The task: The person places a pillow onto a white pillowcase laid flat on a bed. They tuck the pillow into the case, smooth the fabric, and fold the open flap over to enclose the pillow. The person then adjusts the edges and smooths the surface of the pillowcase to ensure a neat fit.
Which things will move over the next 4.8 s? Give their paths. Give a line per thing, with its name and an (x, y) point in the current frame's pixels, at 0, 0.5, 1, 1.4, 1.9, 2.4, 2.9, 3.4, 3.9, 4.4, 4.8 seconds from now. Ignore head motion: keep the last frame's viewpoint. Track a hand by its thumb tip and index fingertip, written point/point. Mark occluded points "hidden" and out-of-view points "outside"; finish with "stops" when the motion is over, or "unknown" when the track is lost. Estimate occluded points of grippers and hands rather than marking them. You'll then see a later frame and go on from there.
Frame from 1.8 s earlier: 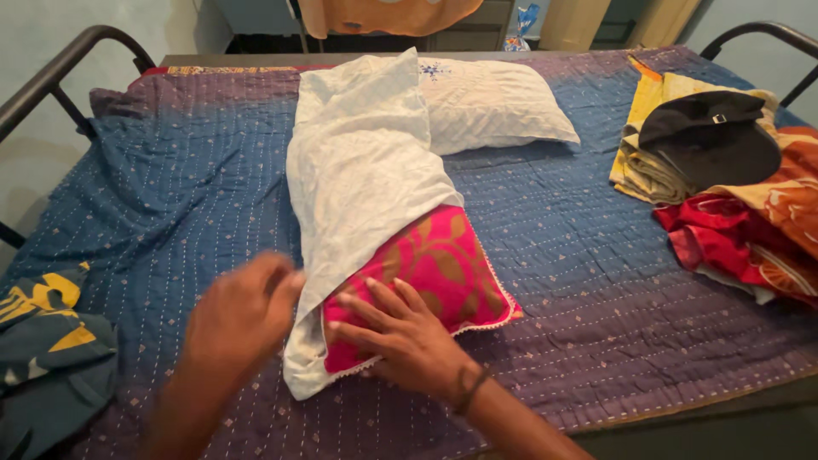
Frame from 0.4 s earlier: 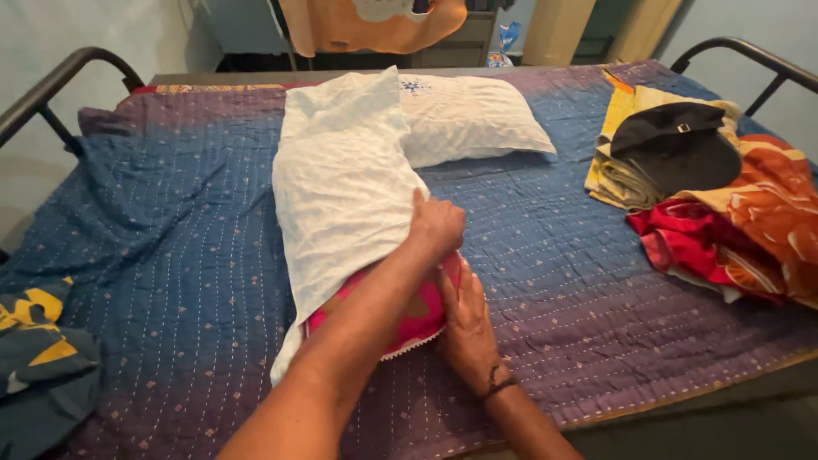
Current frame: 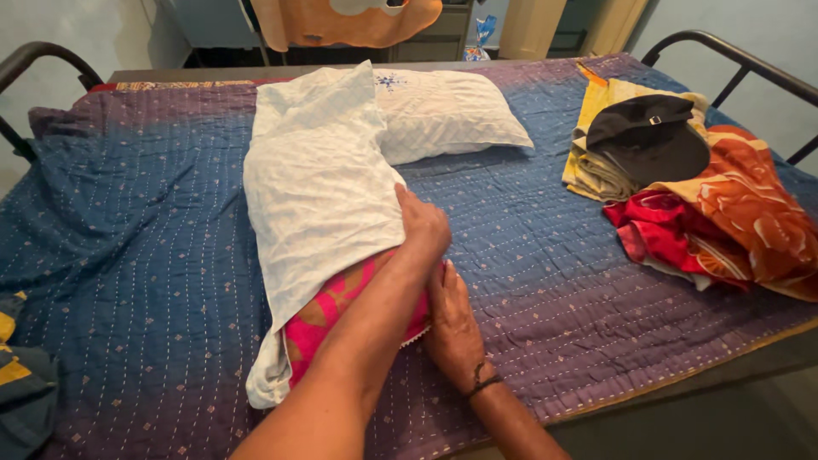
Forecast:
white checked pillowcase: (320, 198) (334, 202) (359, 235) (396, 240) (362, 263) (365, 271) (366, 271) (367, 282) (367, 275) (363, 276) (371, 276)
pink patterned pillow: (351, 307) (358, 303) (347, 329) (374, 348) (415, 344) (456, 339) (456, 339) hidden hidden hidden hidden
left hand: (439, 224)/(433, 215) (480, 229)/(479, 232) (460, 278)/(443, 279) (351, 315)/(339, 318) (285, 401)/(289, 409) (300, 395)/(271, 349) (275, 383)/(275, 366) (294, 421)/(283, 414) (317, 428)/(317, 417) (334, 456)/(322, 430) (352, 450)/(348, 421)
right hand: (435, 310)/(433, 258) (434, 297)/(423, 258) (452, 299)/(454, 261) (413, 345)/(381, 313) (350, 299)/(347, 283) (459, 377)/(442, 365) (504, 298)/(490, 285) (534, 340)/(532, 320) (479, 349)/(473, 329) (469, 350)/(461, 338) (454, 377)/(452, 364)

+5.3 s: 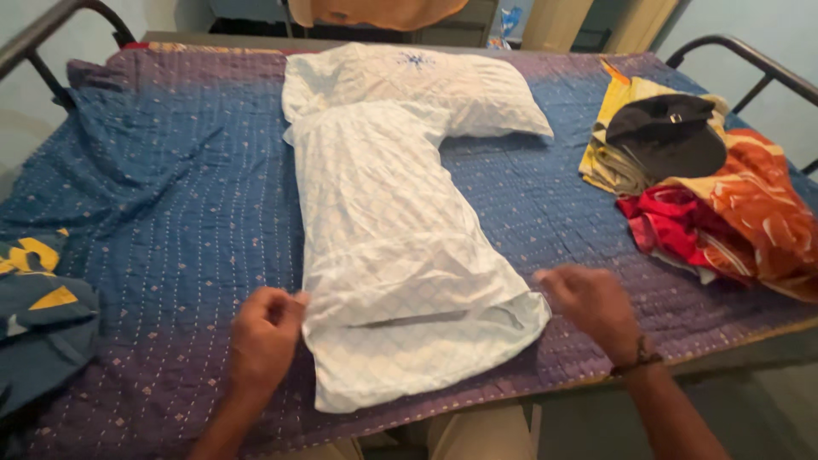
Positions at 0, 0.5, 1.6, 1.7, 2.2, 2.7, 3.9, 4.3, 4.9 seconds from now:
white checked pillowcase: (394, 249) (390, 243) (381, 267) (386, 263) (360, 259) (355, 252) (398, 309) (415, 303) (405, 299)
left hand: (308, 300)/(297, 305) (350, 260)/(345, 268) (272, 298)/(258, 300) (284, 305)/(274, 306) (232, 242)/(233, 226) (244, 240)/(224, 213) (200, 210)/(169, 219) (222, 322)/(230, 322) (116, 312)/(123, 303)
right hand: (542, 283)/(549, 283) (461, 233)/(478, 264) (502, 223)/(518, 222) (509, 207)/(532, 211) (495, 200)/(488, 213) (494, 194)/(473, 204) (573, 332)/(571, 353) (581, 320)/(583, 326) (573, 312)/(579, 325)

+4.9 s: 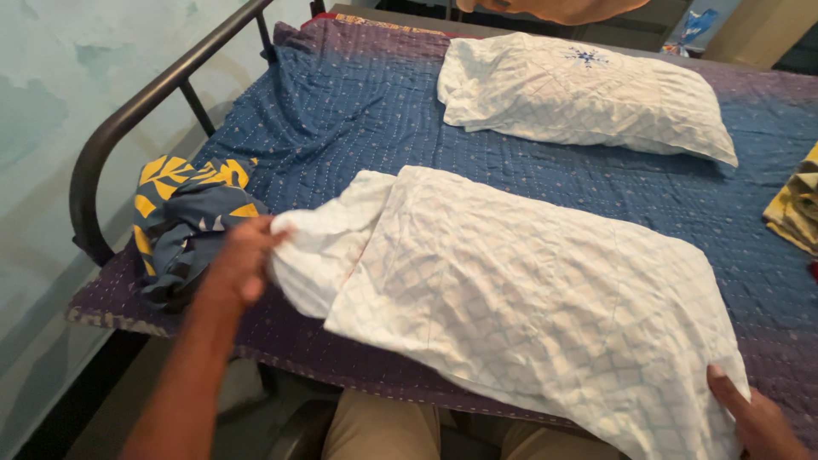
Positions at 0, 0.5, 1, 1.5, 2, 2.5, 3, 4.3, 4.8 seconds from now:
white checked pillowcase: (524, 294) (519, 297) (520, 305) (529, 309) (535, 319) (530, 316) (540, 301) (534, 312) (534, 312)
left hand: (292, 233)/(295, 228) (399, 253)/(375, 253) (386, 282)/(378, 284) (385, 270)/(367, 266) (409, 255)/(405, 245) (417, 185)/(403, 207) (405, 147)/(404, 167) (497, 276)/(499, 227) (526, 267)/(532, 231)
right hand: (710, 366)/(709, 383) (717, 302)/(685, 315) (722, 343)/(723, 375) (744, 372)/(743, 397) (735, 334)/(705, 342) (738, 264)/(716, 287) (791, 246)/(767, 252) (596, 288)/(608, 250) (550, 288)/(554, 252)

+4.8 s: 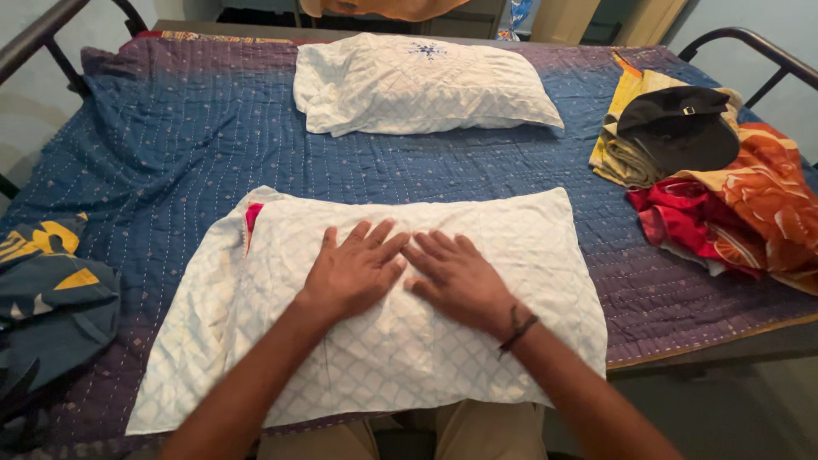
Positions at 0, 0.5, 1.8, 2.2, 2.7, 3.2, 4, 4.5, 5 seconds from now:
white checked pillowcase: (396, 313) (396, 313) (396, 313) (396, 313) (396, 313) (410, 299) (395, 248) (371, 255) (371, 255)
pink patterned pillow: (253, 216) (253, 216) (253, 216) (253, 216) (253, 216) (255, 217) (245, 186) stops
left hand: (396, 262)/(396, 225) (420, 324)/(415, 270) (403, 242)/(398, 213) (413, 242)/(407, 214) (394, 229)/(370, 206) (350, 217)/(319, 209) (335, 181)/(312, 158) (397, 275)/(386, 226) (376, 265)/(362, 224)
right hand: (424, 274)/(421, 240) (447, 312)/(454, 267) (441, 241)/(438, 220) (433, 237)/(433, 211) (482, 246)/(485, 217) (548, 230)/(540, 245) (528, 176)/(535, 178) (474, 248)/(479, 212) (429, 251)/(431, 212)

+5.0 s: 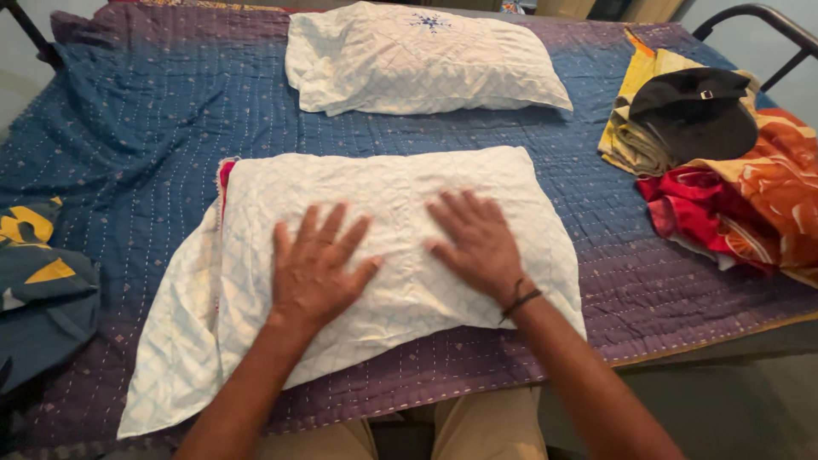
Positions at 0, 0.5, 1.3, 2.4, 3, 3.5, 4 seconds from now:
left hand: (373, 257)/(359, 213) (352, 246)/(332, 204) (355, 191)/(350, 161) (375, 211)/(354, 169) (508, 394)/(520, 356) (473, 368)/(485, 343) (453, 350)/(452, 331)
right hand: (429, 242)/(432, 200) (390, 227)/(393, 188) (375, 200)/(371, 170) (478, 199)/(484, 171) (471, 206)/(478, 178) (474, 179)/(480, 160) (461, 257)/(465, 216)

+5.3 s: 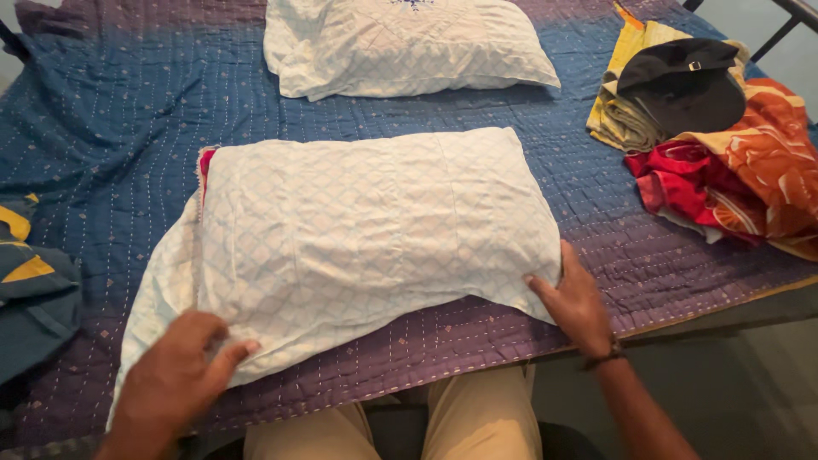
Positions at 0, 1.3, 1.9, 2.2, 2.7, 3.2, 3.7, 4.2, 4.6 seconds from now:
white checked pillowcase: (362, 236) (377, 245) (379, 248) (370, 249) (395, 249) (399, 246) (382, 248) (381, 254) (399, 247)
left hand: (254, 343)/(226, 333) (247, 221)/(221, 249) (219, 196)/(224, 208) (228, 184)/(226, 205) (227, 177)/(251, 201) (266, 158)/(266, 166) (264, 233)/(239, 267) (238, 281)/(237, 298) (222, 260)/(199, 248)
right hand: (532, 279)/(555, 244) (428, 203)/(439, 176) (345, 212)/(358, 178) (366, 216)/(372, 184) (350, 223)/(356, 189) (343, 223)/(352, 184) (341, 233)/(345, 191) (306, 253)/(304, 209) (299, 277)/(290, 232)

